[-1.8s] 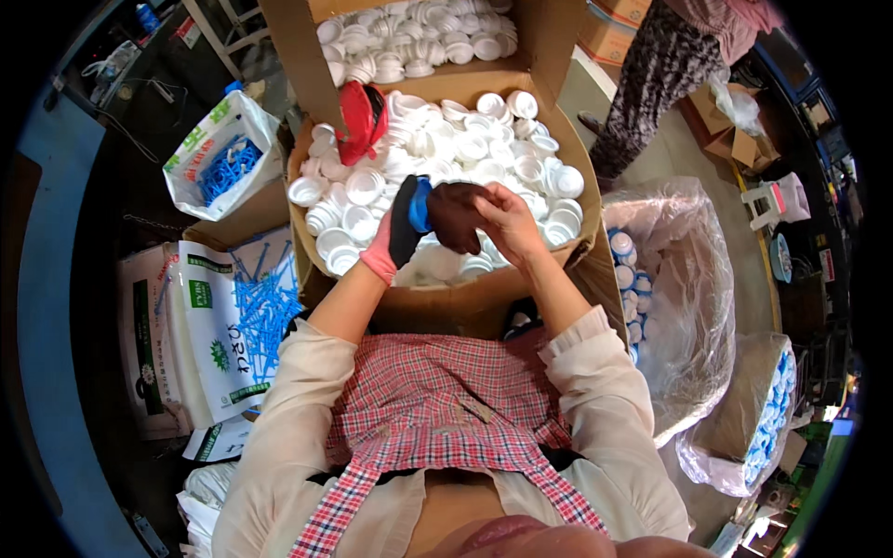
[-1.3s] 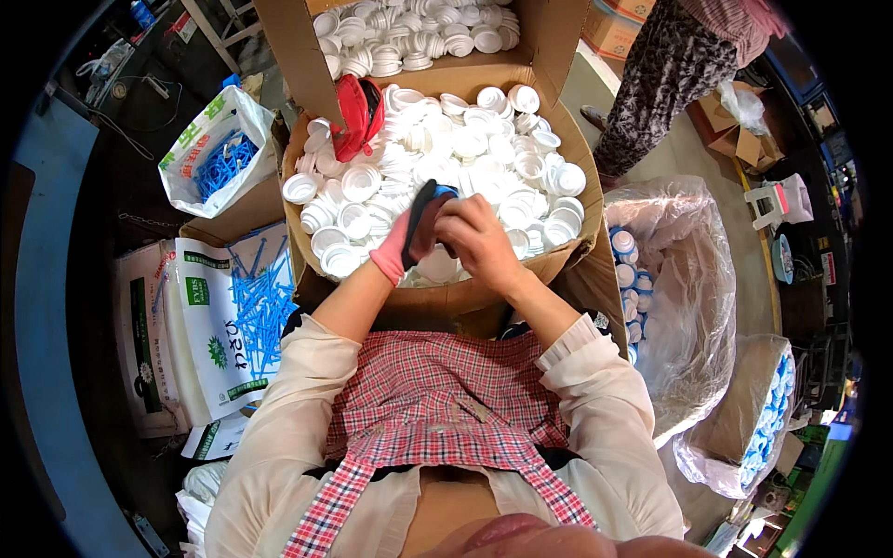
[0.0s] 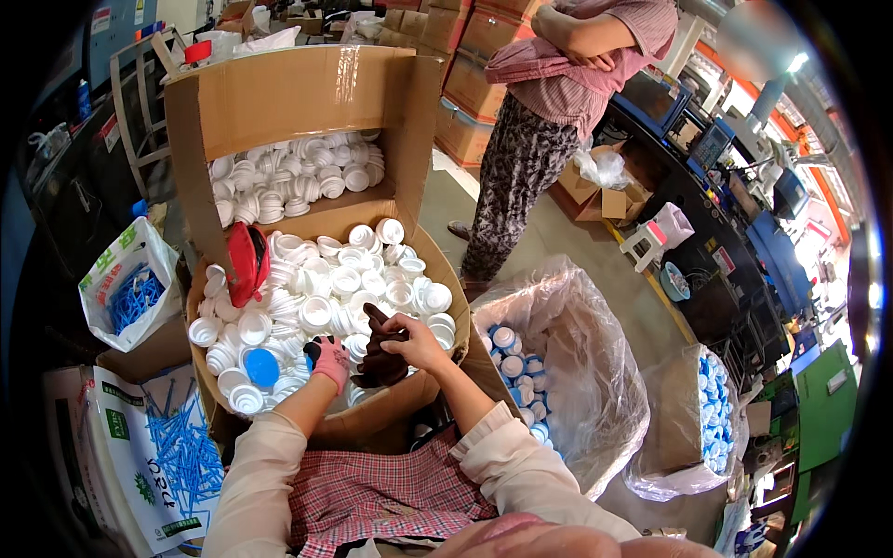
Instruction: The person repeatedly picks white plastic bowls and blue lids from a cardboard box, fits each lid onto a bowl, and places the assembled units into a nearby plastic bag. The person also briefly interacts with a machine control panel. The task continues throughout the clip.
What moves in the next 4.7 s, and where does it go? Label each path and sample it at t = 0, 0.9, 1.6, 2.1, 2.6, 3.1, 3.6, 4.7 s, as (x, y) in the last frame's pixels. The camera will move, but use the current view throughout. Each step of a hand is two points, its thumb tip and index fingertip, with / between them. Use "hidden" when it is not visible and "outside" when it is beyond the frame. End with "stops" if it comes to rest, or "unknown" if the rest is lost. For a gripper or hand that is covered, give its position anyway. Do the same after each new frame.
dark brown cloth: (382, 352) (333, 353) (317, 397) stops
blue plastic lid: (311, 357) (327, 371) (259, 310) (299, 327) (309, 327) (304, 331) (308, 325) (521, 414)
white plastic bowl: hidden hidden (370, 309) (345, 321) (354, 317) (320, 332) (321, 333) (526, 412)
left hand: (343, 359)/(336, 350) (307, 331)/(319, 330) (216, 296)/(266, 280) (273, 315)/(308, 296) (278, 309)/(305, 292) (336, 341)/(313, 297) (330, 344)/(317, 297) (307, 329)/(317, 319)
right hand: (382, 346)/(385, 332) (334, 352)/(331, 334) (376, 330)/(369, 320) (356, 320)/(352, 293) (354, 348)/(361, 294) (332, 361)/(323, 314) (332, 363)/(323, 315) (525, 408)/(538, 405)

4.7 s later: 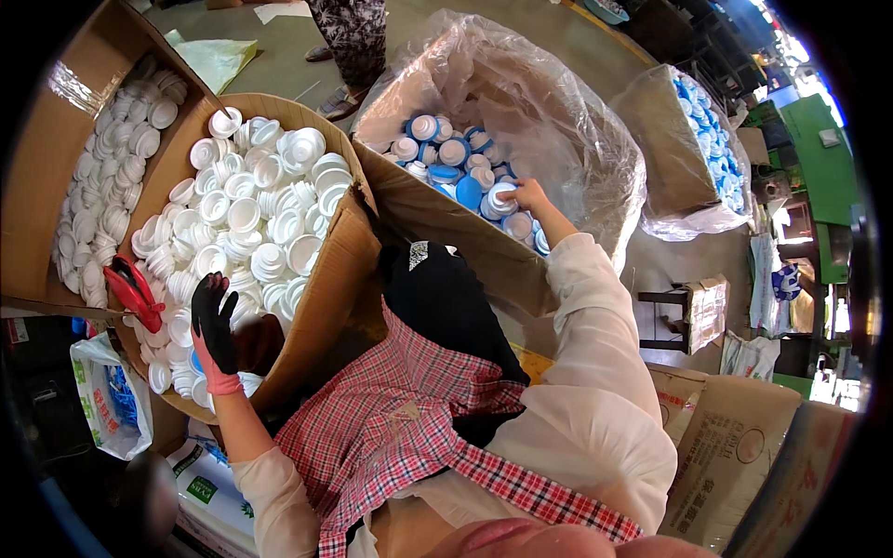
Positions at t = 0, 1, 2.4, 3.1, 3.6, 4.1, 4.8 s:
blue plastic lid: (197, 361) (207, 355) (162, 337) (164, 352) (157, 344) (179, 310) (450, 161)
white plastic bowl: hidden hidden (194, 267) (189, 316) (190, 317) (208, 301) (453, 159)
left hand: (205, 298)/(210, 275) (135, 356)/(139, 341) (166, 330)/(167, 284) (214, 316)/(161, 299) (187, 328)/(172, 286) (194, 324)/(193, 290) (203, 300)/(209, 286)
right hand: (498, 195)/(512, 183) (224, 362)/(201, 333) (225, 303)/(184, 248) (217, 326)/(171, 303) (210, 335)/(174, 282) (210, 310)/(192, 257) (444, 159)/(469, 143)

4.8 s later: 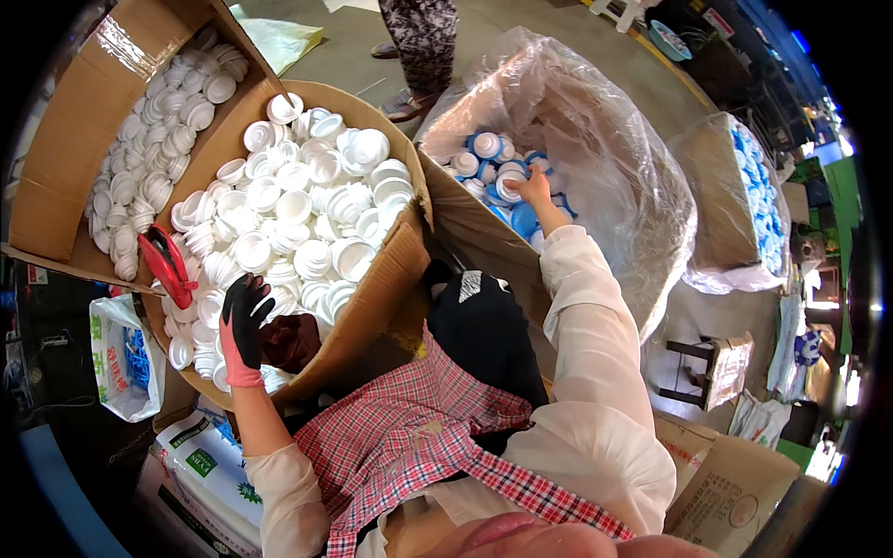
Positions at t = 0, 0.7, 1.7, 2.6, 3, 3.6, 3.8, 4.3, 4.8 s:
blue plastic lid: hidden hidden hidden hidden hidden (230, 373) (230, 373) (230, 373) (255, 388)
left hand: (242, 291)/(250, 275) (262, 302)/(253, 287) (270, 320)/(253, 310) (281, 321)/(262, 306) (288, 322)/(271, 308) (291, 318)/(274, 303) (241, 329)/(224, 310) (227, 370)/(219, 364) (244, 386)/(236, 382)
right hand: (504, 182)/(530, 169) (474, 149)/(472, 144) (228, 244)/(212, 207) (337, 159)/(348, 148) (311, 287)/(292, 259) (302, 326)/(298, 318) (305, 336)/(300, 331) (307, 352)/(307, 352) (317, 370)/(320, 362)

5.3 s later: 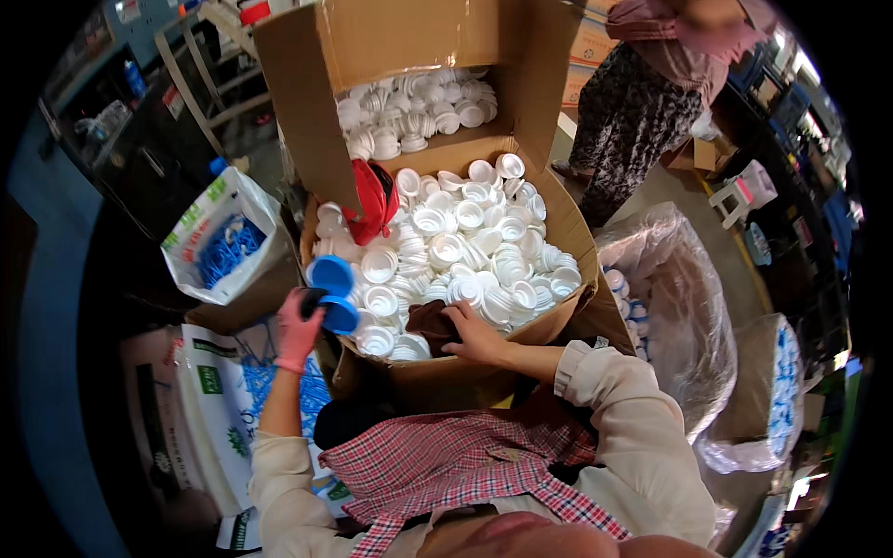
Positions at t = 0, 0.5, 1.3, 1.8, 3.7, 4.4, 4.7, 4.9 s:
dark brown cloth: (434, 325) (461, 297) (457, 306) (491, 303) (457, 328) stops
blue plastic lid: (329, 275) (425, 278) (399, 288) (389, 286) (419, 269) (443, 277) (450, 266) (443, 263)
blue plastic lid: (336, 315) (378, 315) (443, 314) (489, 339) stops
white plastic bowl: hidden hidden hidden hidden (460, 274) (476, 302) (474, 306) (467, 308)
left hand: (316, 307)/(312, 293) (417, 275)/(417, 279) (450, 282)/(462, 280) (385, 287)/(367, 270) (377, 247)/(420, 233) (445, 278)/(425, 243) (422, 254)/(430, 224) (424, 255)/(417, 222)
right hand: (445, 344)/(444, 315) (467, 286)/(468, 277) (456, 299)/(447, 287) (489, 292)/(483, 278) (475, 264)/(466, 246) (506, 310)/(476, 296) (490, 323)/(467, 297) (480, 327)/(461, 295)

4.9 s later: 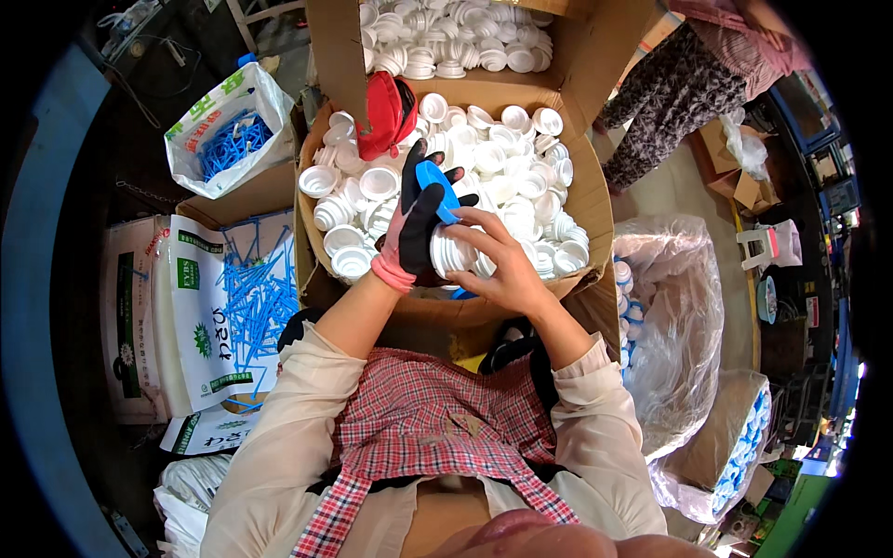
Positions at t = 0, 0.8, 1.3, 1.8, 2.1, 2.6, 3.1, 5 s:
blue plastic lid: (438, 191) (444, 217) (447, 217) (470, 204) (489, 192) (468, 199) (593, 252) hidden
blue plastic lid: (462, 294) (462, 294) (462, 294) (462, 294) (462, 294) (462, 294) (462, 294) (417, 190)
white plastic bowl: (453, 250) (468, 218) (467, 217) (469, 218) (483, 203) (469, 217) (572, 255) hidden
left hand: (420, 178)/(424, 144) (472, 266)/(479, 185) (470, 264)/(474, 185) (463, 228)/(482, 181) (480, 218)/(476, 186) (460, 215)/(466, 199) (522, 258)/(524, 213) (406, 184)/(432, 158)
right hand: (462, 275)/(450, 233) (467, 249)/(479, 198) (465, 249)/(477, 200) (477, 237)/(483, 199) (487, 217)/(503, 186) (465, 254)/(484, 191) (577, 280)/(592, 249) (482, 218)/(470, 204)

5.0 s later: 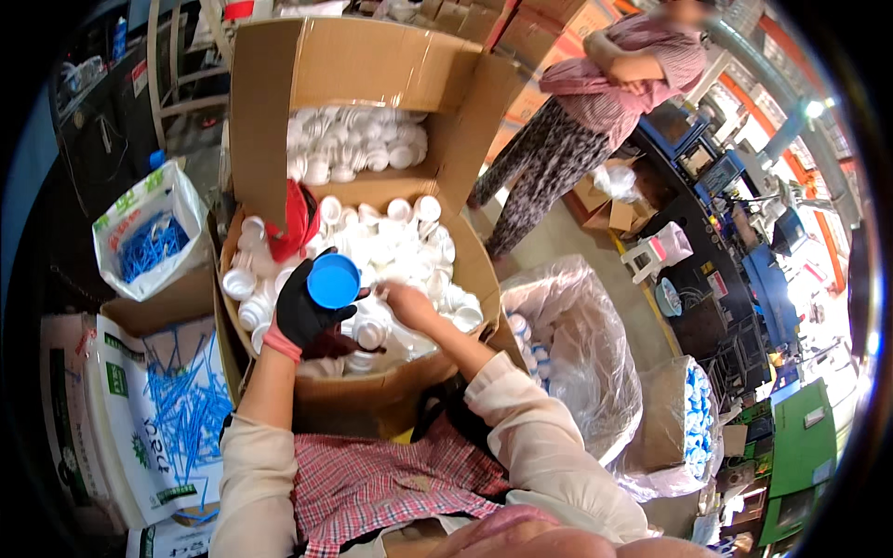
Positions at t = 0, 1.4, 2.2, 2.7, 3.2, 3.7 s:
blue plastic lid: (333, 280) (374, 273) (359, 277) stops
white plastic bowl: (378, 300) (386, 318) (399, 285) (392, 291) (396, 285) (399, 277)
left hand: (322, 277)/(339, 254) (364, 306)/(345, 246) (322, 254)/(361, 250) (330, 259)/(366, 255) (361, 284)/(368, 256) (322, 257)/(360, 254)
right hand: (383, 301)/(371, 292) (399, 337)/(380, 307) (414, 282)/(400, 272) (396, 301)/(388, 272) (402, 293)/(394, 270) (405, 294)/(402, 260)

